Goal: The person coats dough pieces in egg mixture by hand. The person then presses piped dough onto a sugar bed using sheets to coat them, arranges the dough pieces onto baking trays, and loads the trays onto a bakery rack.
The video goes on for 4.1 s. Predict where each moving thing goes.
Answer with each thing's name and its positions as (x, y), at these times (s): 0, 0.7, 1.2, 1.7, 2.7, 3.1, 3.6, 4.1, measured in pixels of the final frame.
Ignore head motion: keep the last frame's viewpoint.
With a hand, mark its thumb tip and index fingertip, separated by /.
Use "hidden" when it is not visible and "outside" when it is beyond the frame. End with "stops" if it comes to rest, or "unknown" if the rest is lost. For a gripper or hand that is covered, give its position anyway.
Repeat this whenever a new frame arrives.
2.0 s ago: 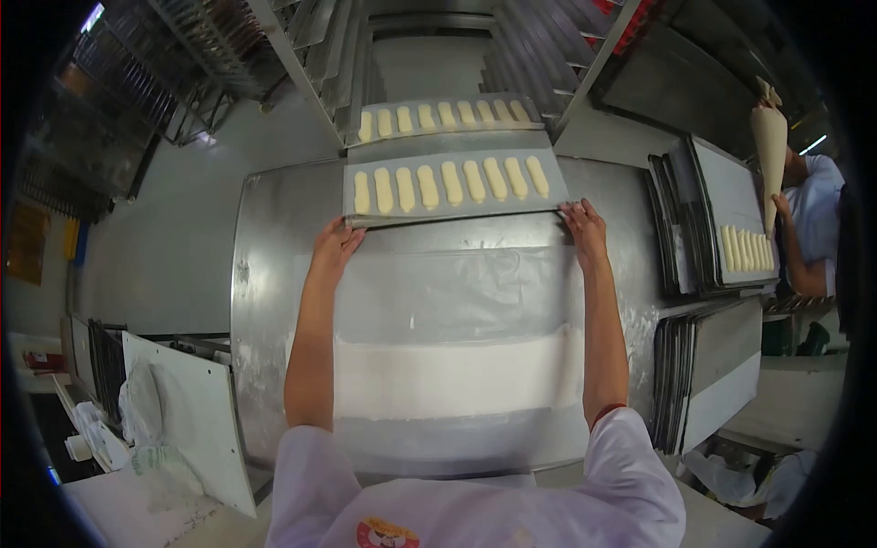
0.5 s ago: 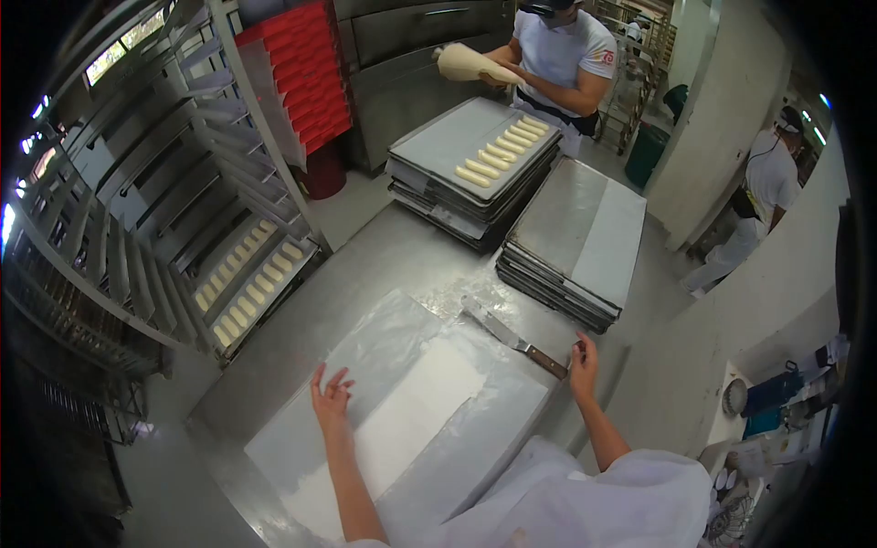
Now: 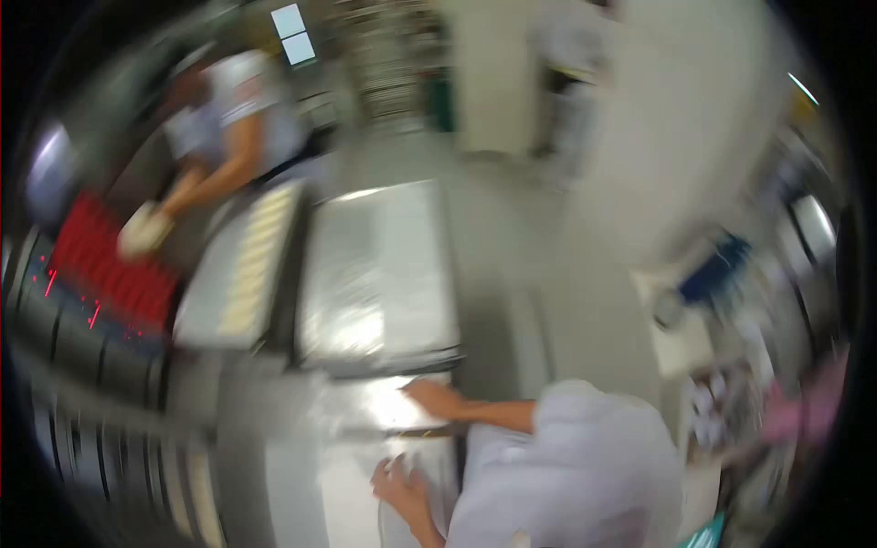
left hand: (416, 474)/(400, 461) (424, 465)/(408, 444) (409, 513)/(385, 503) outside outside outside stops

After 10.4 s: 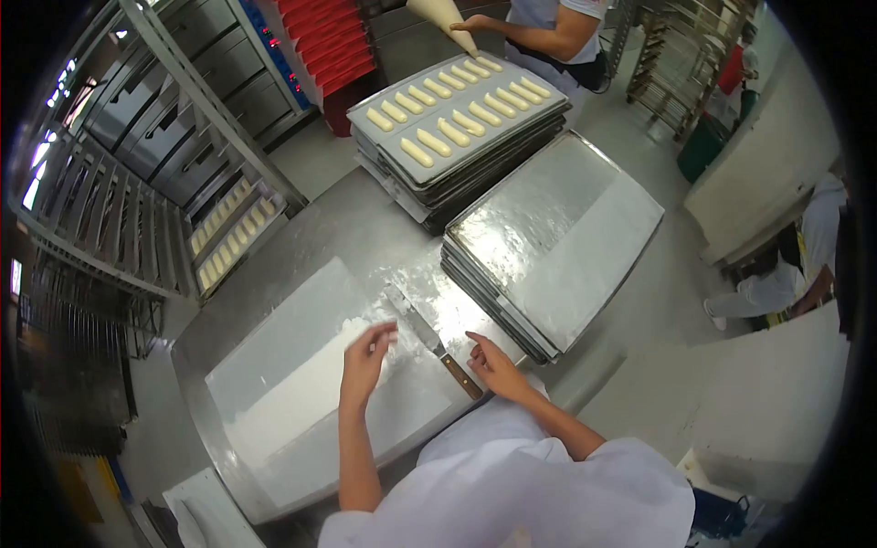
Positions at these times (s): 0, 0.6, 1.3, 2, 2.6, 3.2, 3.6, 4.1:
metal baking tray: (458, 114) (458, 114) (457, 105) (455, 106) (422, 99) (248, 291) (239, 329) (253, 313)
left hand: (388, 335)/(393, 325) (415, 186)/(419, 184) (415, 161)/(411, 169) (425, 186)/(417, 178) (427, 190)/(421, 183) (217, 400)/(224, 391) (207, 408)/(206, 402) (218, 388)/(222, 385)
right hand: (473, 362)/(472, 334) (514, 198)/(505, 187) (515, 126)/(507, 127) (489, 111)/(481, 109) (454, 107)/(448, 101) (240, 329)/(245, 312) (241, 361)/(248, 347) (256, 353)/(260, 358)

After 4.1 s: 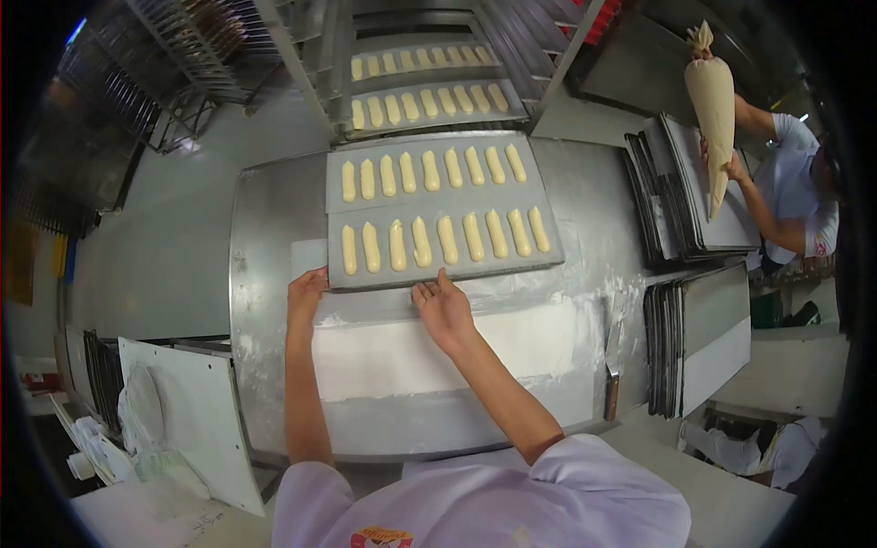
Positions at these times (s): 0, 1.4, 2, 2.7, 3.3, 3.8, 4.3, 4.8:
sheet with piped dough strips: (432, 171) (434, 172) (435, 181) (423, 364) (430, 364) (430, 363) (432, 368) (428, 373)
left hand: (324, 275)/(327, 271) (322, 150)/(320, 151) (308, 181)/(305, 181) (292, 377)/(289, 376) (320, 392)/(321, 397) (319, 366)/(314, 365) (316, 369)/(313, 369) (311, 373)/(308, 371)
right hand: (443, 270)/(427, 272) (528, 140)/(528, 135) (560, 162)/(558, 158) (588, 346)/(588, 344) (551, 363)/(558, 354) (552, 338)/(554, 336) (554, 340)/(555, 339) (559, 342)/(560, 342)

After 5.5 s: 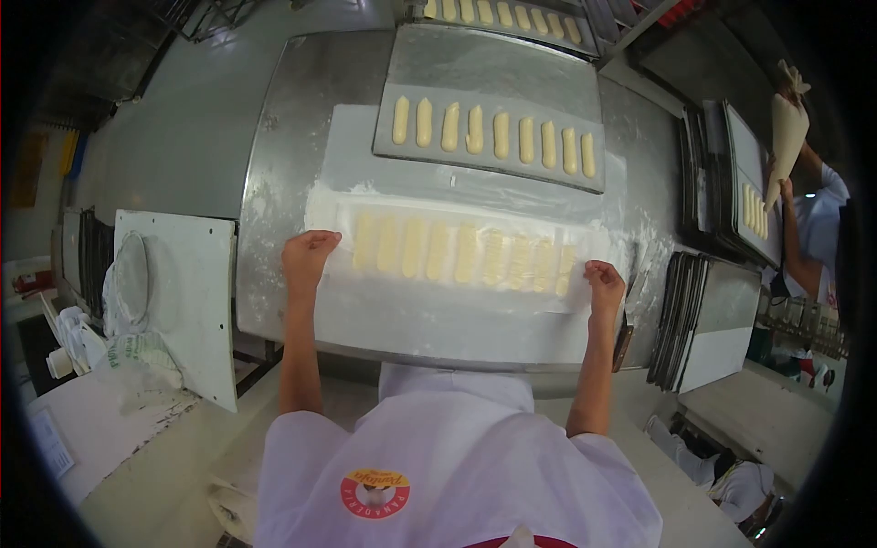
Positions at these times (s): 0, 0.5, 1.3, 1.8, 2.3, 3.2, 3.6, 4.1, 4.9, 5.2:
sheet with piped dough strips: (463, 255) (462, 252) (471, 262) (518, 28) (499, 63) stops
sheet with piped dough strips: (495, 136) (495, 136) (495, 136) (495, 136) (495, 136) (502, 134) (496, 205) (465, 250) (461, 257) (464, 259)
left hand: (336, 236)/(331, 237) (334, 236)/(329, 235) (302, 242)/(295, 237) (383, 9)/(376, 7) (392, 83)/(393, 78) (378, 97)/(364, 80) (332, 173)/(309, 152) (323, 261)/(310, 247) (330, 258)/(327, 259) (331, 244)/(326, 246)
right hand: (589, 264)/(589, 265) (587, 267)/(588, 270) (623, 275)/(631, 278) (650, 83)/(653, 85) (605, 128)/(605, 121) (623, 150)/(625, 135) (649, 225)/(649, 219) (597, 298)/(600, 292) (589, 268)/(590, 266) (591, 262)/(591, 262)

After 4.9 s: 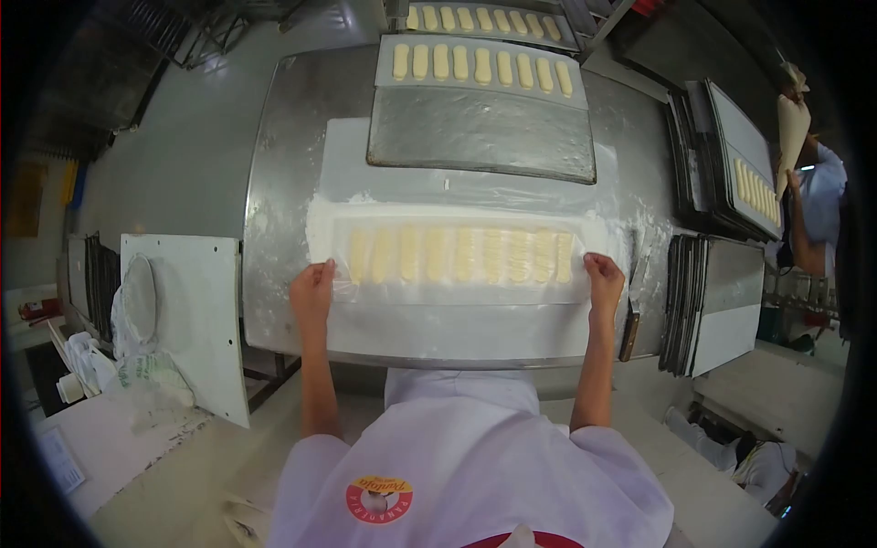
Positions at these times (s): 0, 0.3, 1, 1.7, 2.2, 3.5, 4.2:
sheet with piped dough strips: (460, 258) (463, 258) (464, 258) (464, 257) (461, 251) (483, 194) (487, 134)
left hand: (332, 266)/(329, 267) (332, 252)/(328, 255) (332, 248)/(325, 249) (329, 246)/(324, 247) (338, 245)/(333, 247) (327, 156)/(316, 156) (368, 153)/(362, 149)
right hand: (588, 258)/(589, 256) (589, 251)/(589, 251) (595, 255)/(596, 258) (601, 256)/(601, 256) (586, 253)/(588, 255) (644, 193)/(647, 198) (595, 181)/(599, 174)

